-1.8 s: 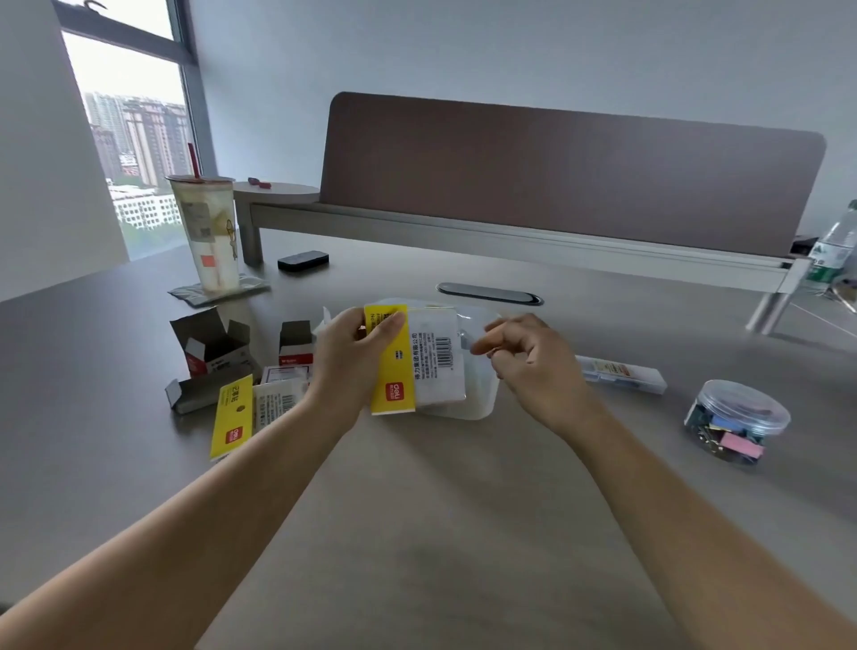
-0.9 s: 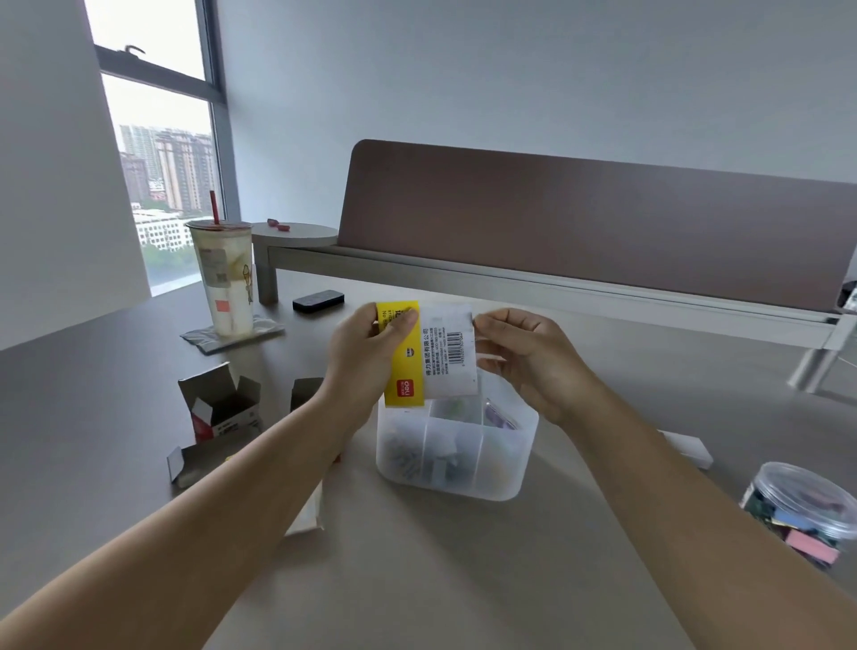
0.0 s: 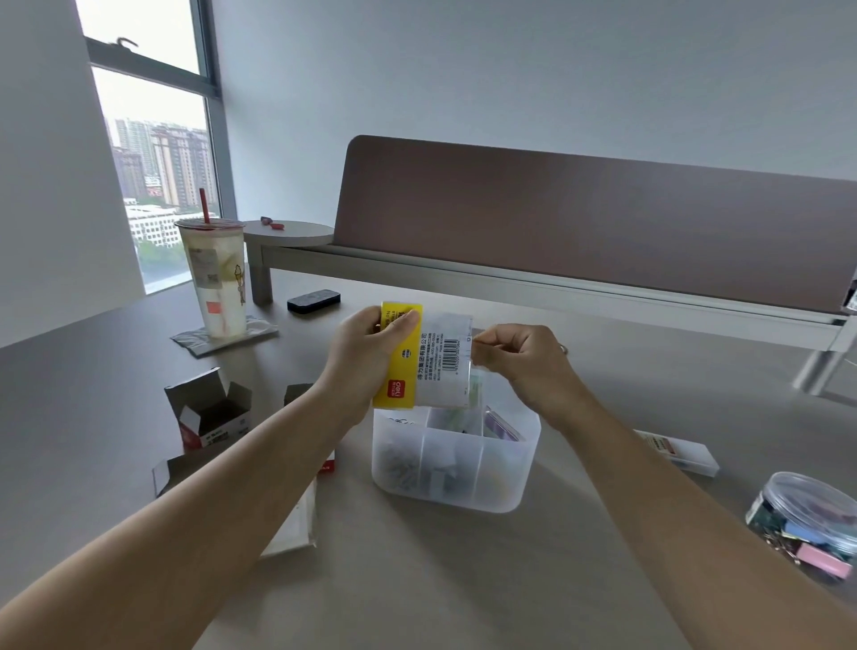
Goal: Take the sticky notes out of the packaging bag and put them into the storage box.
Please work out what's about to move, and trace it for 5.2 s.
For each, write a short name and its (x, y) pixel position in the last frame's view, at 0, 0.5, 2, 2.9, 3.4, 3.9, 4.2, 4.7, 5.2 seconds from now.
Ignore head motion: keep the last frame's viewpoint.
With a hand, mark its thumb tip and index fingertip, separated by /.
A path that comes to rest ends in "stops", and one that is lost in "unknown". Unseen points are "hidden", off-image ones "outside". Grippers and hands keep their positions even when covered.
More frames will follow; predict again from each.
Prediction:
clear packaging bag with yellow header: (426, 357) (435, 358) (359, 352) (369, 351) (372, 353) (370, 354) (372, 357) stops
yellow sticky note pads: hidden hidden (457, 359) (460, 363) (450, 360) (448, 369) (449, 386) (438, 383) (438, 383)
teal and green sticky note pads: (463, 418) (463, 418) (463, 418) (463, 418) (463, 418) (463, 418) (463, 418) (459, 396) (459, 392)
left hand: (409, 306)/(415, 323) (416, 307)/(416, 328) (339, 311)/(340, 314) (348, 309)/(350, 312) (352, 312)/(354, 315) (353, 311)/(354, 316) (355, 315)/(356, 320) stops
right hand: (460, 342)/(454, 348) (462, 330)/(466, 335) (463, 327)/(460, 333) (475, 325)/(459, 325) (446, 352)/(442, 323) (444, 360)/(444, 344) (453, 368)/(451, 344) (461, 383)/(450, 368) (464, 399)/(451, 374)

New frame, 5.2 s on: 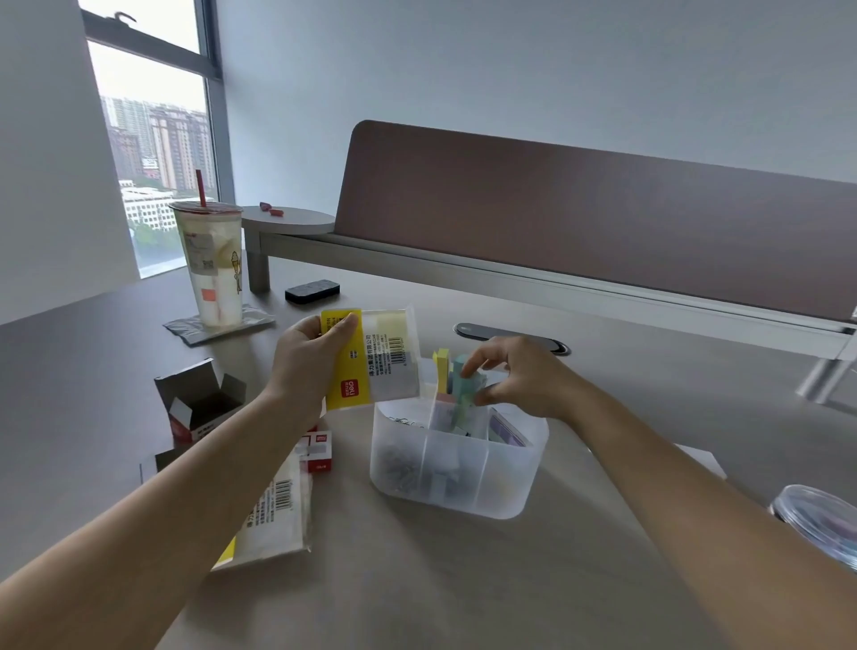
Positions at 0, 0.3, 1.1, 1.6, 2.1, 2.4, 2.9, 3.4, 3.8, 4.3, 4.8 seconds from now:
clear packaging bag with yellow header: (370, 357) (371, 355) (370, 353) (383, 349) (370, 345) (374, 347) (401, 334) (402, 338) (414, 326) (400, 325) (385, 325)
teal and green sticky note pads: (465, 393) (461, 390) (463, 397) (473, 410) stops
pink sticky note pad: hidden hidden hidden hidden hidden hidden hidden hidden hidden (484, 333) (498, 357)
green sticky note pad: hidden hidden hidden hidden hidden hidden hidden hidden hidden (477, 312) (481, 338)
left hand: (352, 312)/(354, 315) (351, 308)/(354, 311) (351, 307)/(352, 311) (365, 303)/(369, 310) (347, 302)/(350, 305) (351, 304)/(352, 308) (385, 304)/(384, 312) (380, 297)/(388, 299) (401, 320)/(394, 309) (387, 314)/(382, 307) (370, 314)/(364, 309)
right hand: (468, 399)/(456, 373) (457, 402)/(446, 355) (462, 394)/(460, 371) (434, 372)/(429, 351) (437, 364)/(443, 353) (453, 379)/(453, 370) (437, 339)/(432, 328) (435, 341)/(437, 340) (450, 328)/(454, 334) (504, 307)/(502, 319) (504, 306)/(503, 322)

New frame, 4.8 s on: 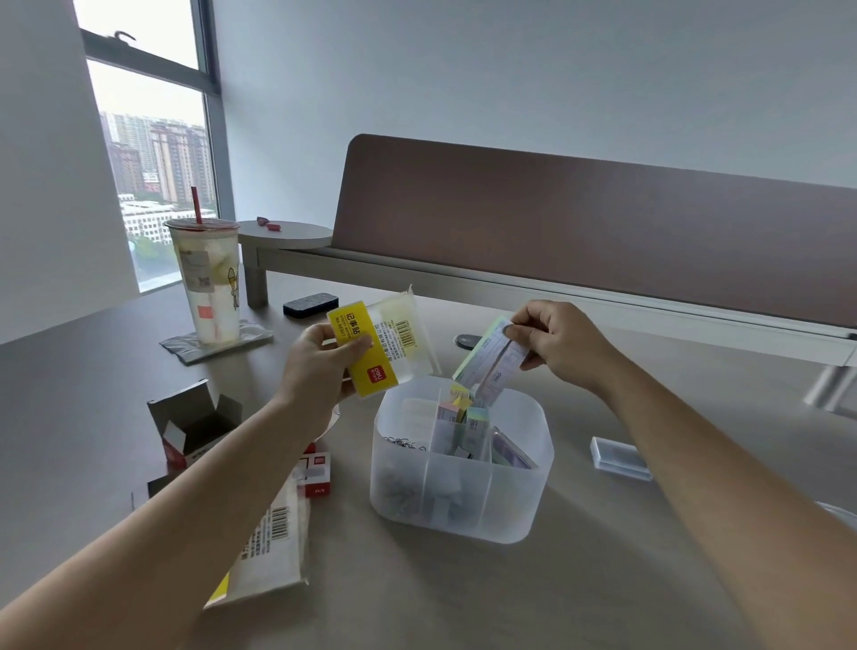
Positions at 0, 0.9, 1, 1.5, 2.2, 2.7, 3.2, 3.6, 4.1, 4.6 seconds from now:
clear packaging bag with yellow header: (383, 343) (380, 345) (379, 345) (381, 345) (372, 345) (363, 353) (356, 362) (359, 360) stops
pink sticky note pad: (499, 374) (492, 382) (496, 383) (496, 389) (483, 385) (480, 386) (460, 399) stops
green sticky note pad: (482, 354) (468, 357) (477, 356) (489, 357) (475, 353) (468, 366) (484, 358) (482, 365) (493, 365) (492, 364)
left hand: (368, 331)/(362, 327) (360, 333)/(356, 328) (360, 332)/(356, 327) (361, 332)/(356, 328) (353, 332)/(348, 328) (347, 339)/(342, 335) (341, 349)/(335, 345) (342, 348)/(337, 344) stops
right hand: (505, 321)/(504, 337) (488, 340)/(487, 347) (491, 333)/(490, 338) (497, 327)/(502, 334) (476, 345)/(478, 341) (470, 344)/(478, 343) (491, 332)/(497, 331) (480, 336)/(492, 334) (502, 338)/(505, 333) (499, 340)/(509, 338)

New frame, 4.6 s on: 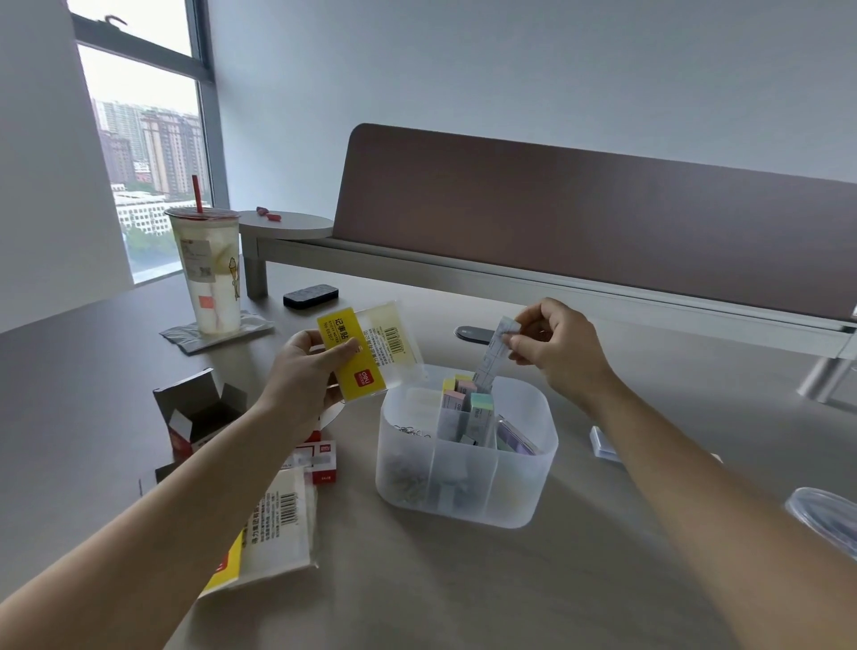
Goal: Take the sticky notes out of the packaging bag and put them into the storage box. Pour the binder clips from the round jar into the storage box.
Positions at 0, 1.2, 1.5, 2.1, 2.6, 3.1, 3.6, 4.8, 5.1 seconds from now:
clear packaging bag with yellow header: (371, 350) (368, 350) (369, 351) (343, 370) (313, 456) (342, 479) stops
green sticky note pad: (497, 354) (495, 358) (498, 372) (504, 355) (506, 367) (529, 357) (502, 364) (483, 387) (483, 387)
round clear plastic jar: (825, 521) (825, 521) (825, 521) (825, 521) (825, 521) (825, 521) (825, 521) (825, 521) (823, 541)
colorful binder clips: hidden hidden hidden hidden hidden hidden hidden (855, 590) (818, 567)
left hand: (352, 338)/(349, 334) (349, 337)/(346, 333) (351, 337)/(347, 334) (335, 357)/(329, 343) (308, 418)/(291, 380) (485, 397)/(475, 371) (477, 400)/(474, 384) outside/(605, 569) outside/(607, 581)
right hand: (504, 330)/(514, 328) (499, 343)/(509, 339) (501, 367)/(512, 357) (518, 332)/(522, 329) (520, 340)/(527, 340) (544, 340)/(551, 336) (508, 346)/(516, 343) (708, 581)/(706, 516) (758, 563)/(807, 508)

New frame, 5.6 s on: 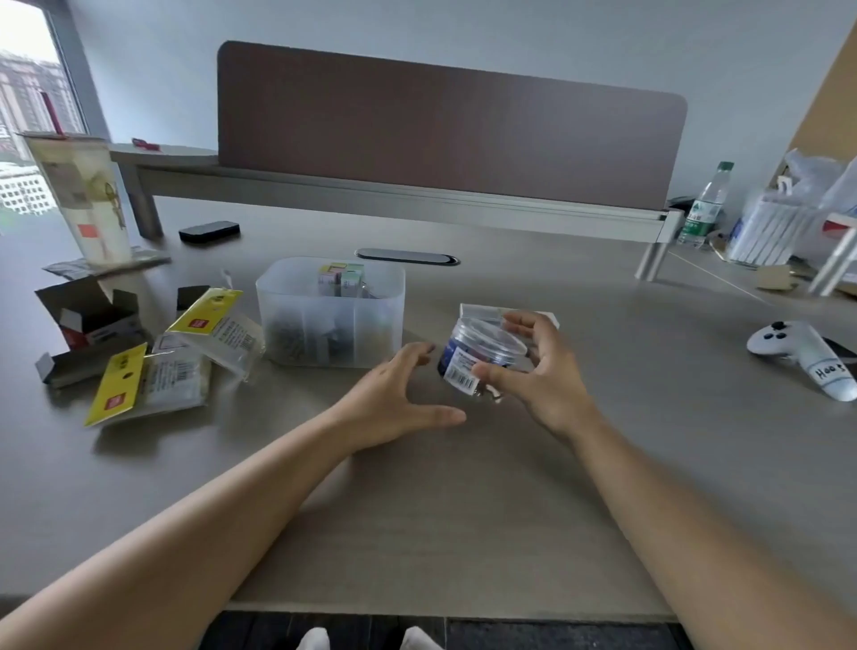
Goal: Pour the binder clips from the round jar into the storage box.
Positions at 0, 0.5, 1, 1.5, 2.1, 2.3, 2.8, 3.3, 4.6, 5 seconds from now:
round clear plastic jar: (481, 359) (427, 368) (423, 368) (388, 360) (343, 359) (346, 345) (373, 233) (370, 216) (380, 233) (379, 235)
round clear plastic lid: (490, 338) (439, 347) (436, 338) (417, 338) (452, 386) stops
colorful binder clips: (475, 370) (419, 374) (414, 376) (379, 365) (339, 355) (342, 339) (369, 219) (369, 204) (379, 228) (376, 231)
left hand: (462, 416)/(440, 342) (449, 422)/(438, 347) (428, 415)/(432, 346) (397, 413)/(392, 340) (359, 406)/(336, 331) (353, 385)/(340, 319) (361, 211)/(373, 203) (362, 206)/(368, 190) (368, 245)/(381, 194) (365, 246)/(377, 192)
right hand: (469, 367)/(497, 315) (419, 352)/(441, 305) (409, 358)/(425, 305) (390, 365)/(398, 305) (437, 407)/(444, 355) (425, 376)/(434, 335) (406, 216)/(386, 224) (399, 222)/(395, 221) (389, 257)/(391, 221) (393, 280)/(388, 219)

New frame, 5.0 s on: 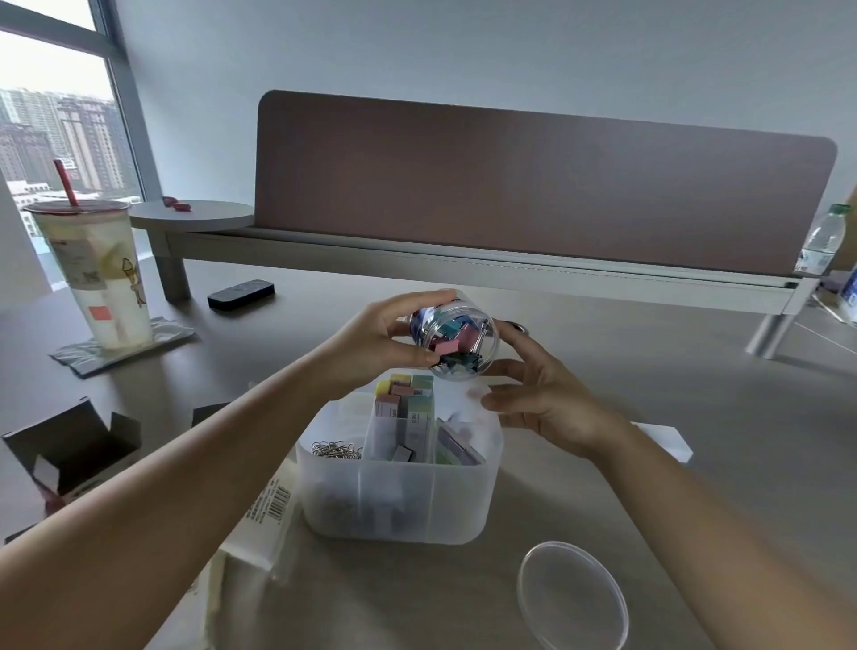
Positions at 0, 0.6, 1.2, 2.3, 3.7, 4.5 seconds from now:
round clear plastic jar: (454, 338) (452, 332) (456, 331) (449, 328) (451, 324) (392, 563)
colorful binder clips: (457, 343) (456, 347) (460, 355) (451, 352) (461, 401) (461, 401)
left hand: (438, 357)/(457, 287) (440, 358)/(444, 284) (447, 362)/(444, 285) (432, 362)/(436, 281) (441, 355)/(429, 278) (365, 523)/(364, 533)
right hand: (475, 404)/(468, 318) (478, 407)/(477, 318) (476, 410)/(477, 315) (472, 409)/(475, 323) (472, 392)/(481, 320) outside/(553, 550)

